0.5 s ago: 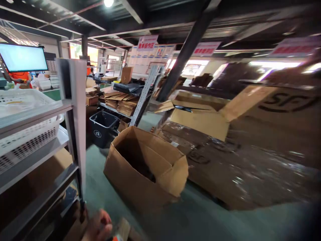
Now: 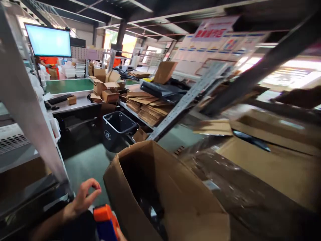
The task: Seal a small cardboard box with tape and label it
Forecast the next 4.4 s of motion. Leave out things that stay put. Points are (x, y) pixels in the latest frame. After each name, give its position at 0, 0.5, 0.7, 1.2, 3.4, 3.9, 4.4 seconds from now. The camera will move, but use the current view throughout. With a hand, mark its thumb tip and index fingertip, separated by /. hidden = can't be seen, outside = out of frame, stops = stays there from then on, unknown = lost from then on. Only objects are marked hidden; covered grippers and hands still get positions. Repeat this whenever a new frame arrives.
orange and blue tape dispenser: hidden (111, 164) (106, 148) (96, 112) (84, 89) (81, 89) (78, 93)
small cardboard box: (72, 100) (72, 100) (72, 100) (72, 100) (72, 100) (78, 102) (80, 106)
left hand: (100, 189)/(98, 192) (99, 152)/(97, 156) (93, 143)/(92, 147) (89, 108)/(88, 110) (79, 82)/(79, 83) (75, 90)/(71, 93) (73, 97)/(71, 99)

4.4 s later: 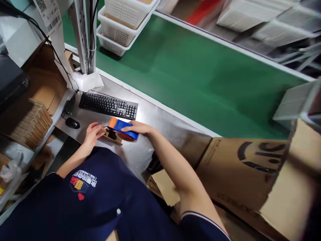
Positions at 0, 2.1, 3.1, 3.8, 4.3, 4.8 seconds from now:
orange and blue tape dispenser: (122, 129) (116, 141) (121, 143) (120, 142) (119, 142) (127, 145)
small cardboard box: (111, 136) (109, 137) (111, 141) (111, 139) (107, 139) (105, 137)
left hand: (102, 125)/(97, 123) (104, 131)/(99, 129) (99, 131)/(97, 134) (101, 133)/(101, 131) (108, 142)/(108, 130) (105, 140)/(107, 132)
right hand: (119, 130)/(122, 132) (115, 148)/(123, 148) (121, 149)/(128, 149) unknown

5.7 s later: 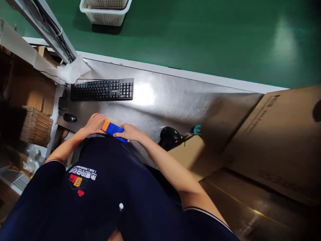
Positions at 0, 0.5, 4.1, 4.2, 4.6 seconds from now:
orange and blue tape dispenser: (114, 130) (124, 133) (144, 129) stops
small cardboard box: (103, 127) (107, 126) (102, 139) stops
left hand: (107, 134)/(107, 119) (109, 135)/(110, 119) (96, 127)/(96, 126) (97, 126)/(97, 127) (93, 129)/(94, 131)
right hand: (113, 135)/(119, 136) (124, 137)/(129, 137) unknown

